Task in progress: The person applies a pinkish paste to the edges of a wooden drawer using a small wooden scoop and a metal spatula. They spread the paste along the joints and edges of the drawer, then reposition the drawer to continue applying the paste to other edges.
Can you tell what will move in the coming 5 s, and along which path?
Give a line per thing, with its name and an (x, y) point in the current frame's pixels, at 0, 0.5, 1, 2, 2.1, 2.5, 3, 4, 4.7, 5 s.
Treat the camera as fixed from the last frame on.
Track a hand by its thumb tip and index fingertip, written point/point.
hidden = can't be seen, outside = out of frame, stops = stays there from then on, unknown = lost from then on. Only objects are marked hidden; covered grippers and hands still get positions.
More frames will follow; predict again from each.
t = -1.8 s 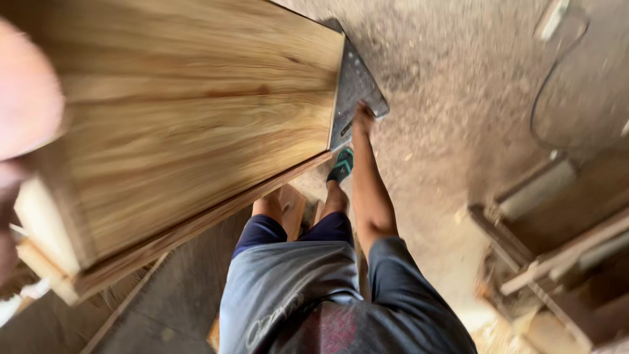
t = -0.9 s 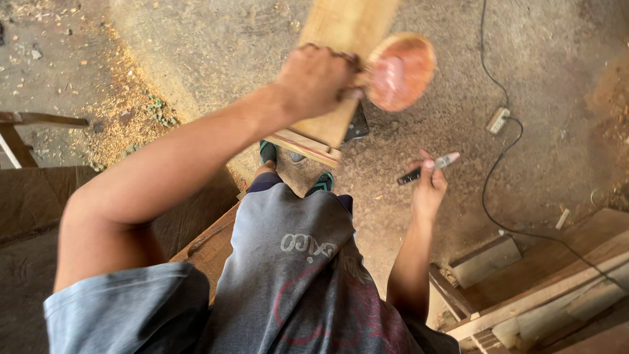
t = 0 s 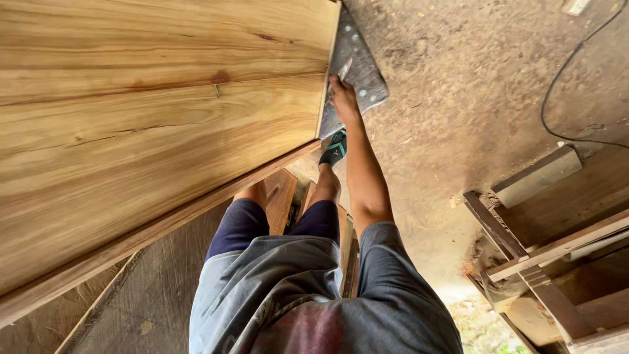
wooden drawer: (162, 118) (290, 108) (444, 134) (71, 58) stops
round wooden scoop of pink paste: (69, 41) (89, 25) (297, 36) (37, 99) (30, 122) (35, 157) outside (49, 212) (24, 218) (12, 224)
metal spatula knife with black handle: (340, 78) (469, 177) outside (236, 60) (198, 65) (85, 59) (26, 65) outside (2, 259) (6, 258)
left hand: (71, 138)/(59, 142) (130, 86)/(124, 95) (297, 57)/(305, 66) (87, 135)/(98, 112) (79, 157)/(92, 131) (85, 189)/(97, 167) (42, 223)/(66, 207) (72, 226)/(91, 210) (78, 242)/(98, 235) (71, 251)/(88, 238)
right hand: (333, 75)/(328, 77) (465, 167)/(463, 166) (623, 246)/(606, 252) (233, 79)/(254, 57) (199, 86)/(209, 59) (94, 76)/(106, 50) (37, 86)/(62, 72) outside outside (25, 245)/outside

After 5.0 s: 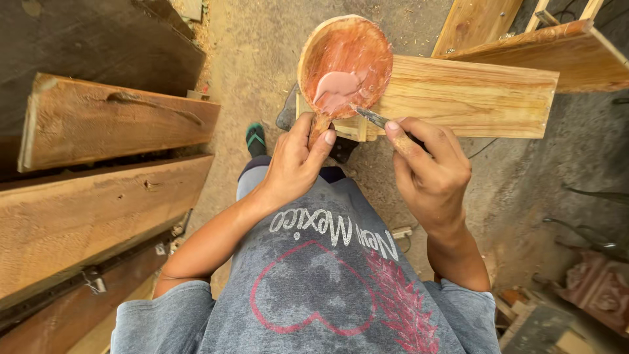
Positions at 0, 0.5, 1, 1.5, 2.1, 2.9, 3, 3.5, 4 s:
round wooden scoop of pink paste: (345, 69) (353, 75) (298, 20) (314, 34) stops
metal spatula knife with black handle: (381, 122) (385, 120) (405, 105) (389, 65) (390, 83) (393, 91) (386, 93) (389, 101) (385, 97)
left hand: (331, 133)/(323, 130) (336, 139)/(327, 129) (326, 91)/(309, 80) (345, 107)/(324, 92) (349, 105)/(327, 92) stops
right hand: (402, 144)/(391, 123) (402, 146)/(396, 123) (416, 121)/(416, 98) (404, 91)/(397, 63) (404, 106)/(393, 83) (408, 107)/(399, 90) (400, 113)/(391, 95) (410, 123)/(394, 100) (401, 123)/(394, 93)

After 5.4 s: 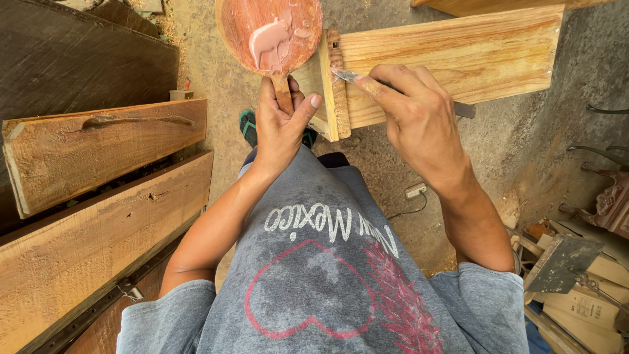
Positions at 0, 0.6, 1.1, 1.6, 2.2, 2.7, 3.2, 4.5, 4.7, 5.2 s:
round wooden scoop of pink paste: (269, 29) (272, 26) (289, 23) (296, 28) (290, 36) (291, 40) (294, 42) (297, 47) (300, 47) (306, 49)
metal spatula knife with black handle: (356, 79) (359, 61) (328, 59) (362, 107) (360, 96) (376, 129) (369, 111) (377, 135) (375, 133) (377, 129)
left hand: (316, 96)/(295, 85) (316, 96)/(295, 86) (320, 95)/(298, 82) (321, 95)/(296, 60) (322, 97)/(300, 66) (321, 97)/(301, 74) (324, 98)/(305, 78) (328, 98)/(307, 76) (329, 97)/(309, 78) (333, 97)/(312, 84)
right hand: (385, 97)/(361, 80) (383, 78)/(363, 60) (356, 83)/(336, 58) (384, 114)/(371, 94) (390, 120)/(365, 96) (392, 144)/(368, 128) (390, 127)/(368, 109) (391, 144)/(380, 125) (395, 147)/(380, 129) (401, 151)/(377, 131)

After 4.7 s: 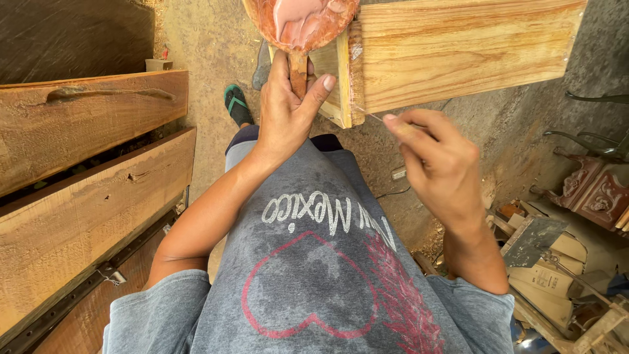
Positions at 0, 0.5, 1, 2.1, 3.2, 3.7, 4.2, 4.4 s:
metal spatula knife with black handle: (381, 120) (384, 116) (384, 136) (392, 115) (381, 105) (392, 84) (398, 66) (392, 118)
left hand: (332, 77)/(308, 55) (335, 77)/(312, 62) (335, 78)/(311, 67) (335, 79)/(313, 67) (333, 75)/(309, 66) (334, 78)/(310, 56) (334, 81)/(309, 64) (337, 82)/(313, 64)
right hand: (401, 135)/(387, 115) (409, 140)/(385, 118) (403, 157)/(382, 140) (408, 134)/(392, 117) (409, 125)/(386, 108) (414, 92)/(399, 80) (413, 75)/(404, 61) (408, 114)/(397, 102)

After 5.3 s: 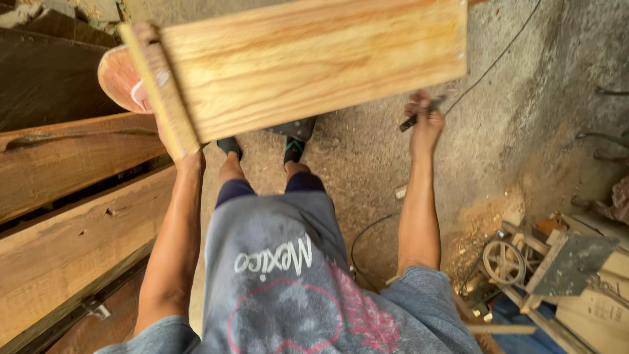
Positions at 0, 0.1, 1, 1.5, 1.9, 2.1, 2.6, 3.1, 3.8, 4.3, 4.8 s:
wooden drawer: (300, 69) (294, 72) (322, 24) (317, 39) (317, 47) (321, 37) (330, 41) (318, 11) stops
round wooden scoop of pink paste: (124, 81) (125, 81) (178, 6) outside outside outside outside outside outside outside outside
metal spatula knife with black handle: (421, 114) (406, 113) (393, 74) (399, 46) (388, 62) (391, 60) (403, 46) (294, 24) outside outside outside
left hand: (186, 105)/(174, 103) (197, 102)/(186, 99) (208, 105)/(216, 98) (214, 1)/(230, 11) (240, 2)/(253, 16) outside/(254, 13) (244, 0)/(246, 12) (231, 30)/(238, 40) outside outside/(198, 3) (182, 3)/(188, 13)
right hand: (423, 100)/(415, 98) (412, 95)/(406, 95) (381, 71)/(382, 72) (388, 43)/(392, 54) (377, 62)/(386, 74) (378, 60)/(386, 69) (385, 49)/(394, 52) (300, 32)/(297, 19) outside outside outside

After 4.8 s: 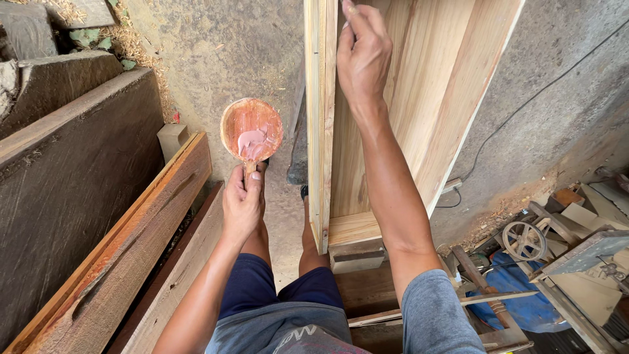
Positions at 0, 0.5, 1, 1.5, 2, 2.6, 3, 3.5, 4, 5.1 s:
metal spatula knife with black handle: (346, 6) (402, 66) (347, 11) (335, 25) (340, 33) (345, 41) (346, 22) (353, 25) (343, 29) (419, 49)
right hand: (351, 25)/(347, 3) (359, 24)/outside (357, 36)/(350, 14) (350, 48)/(341, 37) (359, 37)/(350, 17) (353, 60)/(354, 34) (358, 38)/(348, 15) (358, 45)/(352, 18) (359, 48)/(349, 27) (374, 17)/(368, 14)

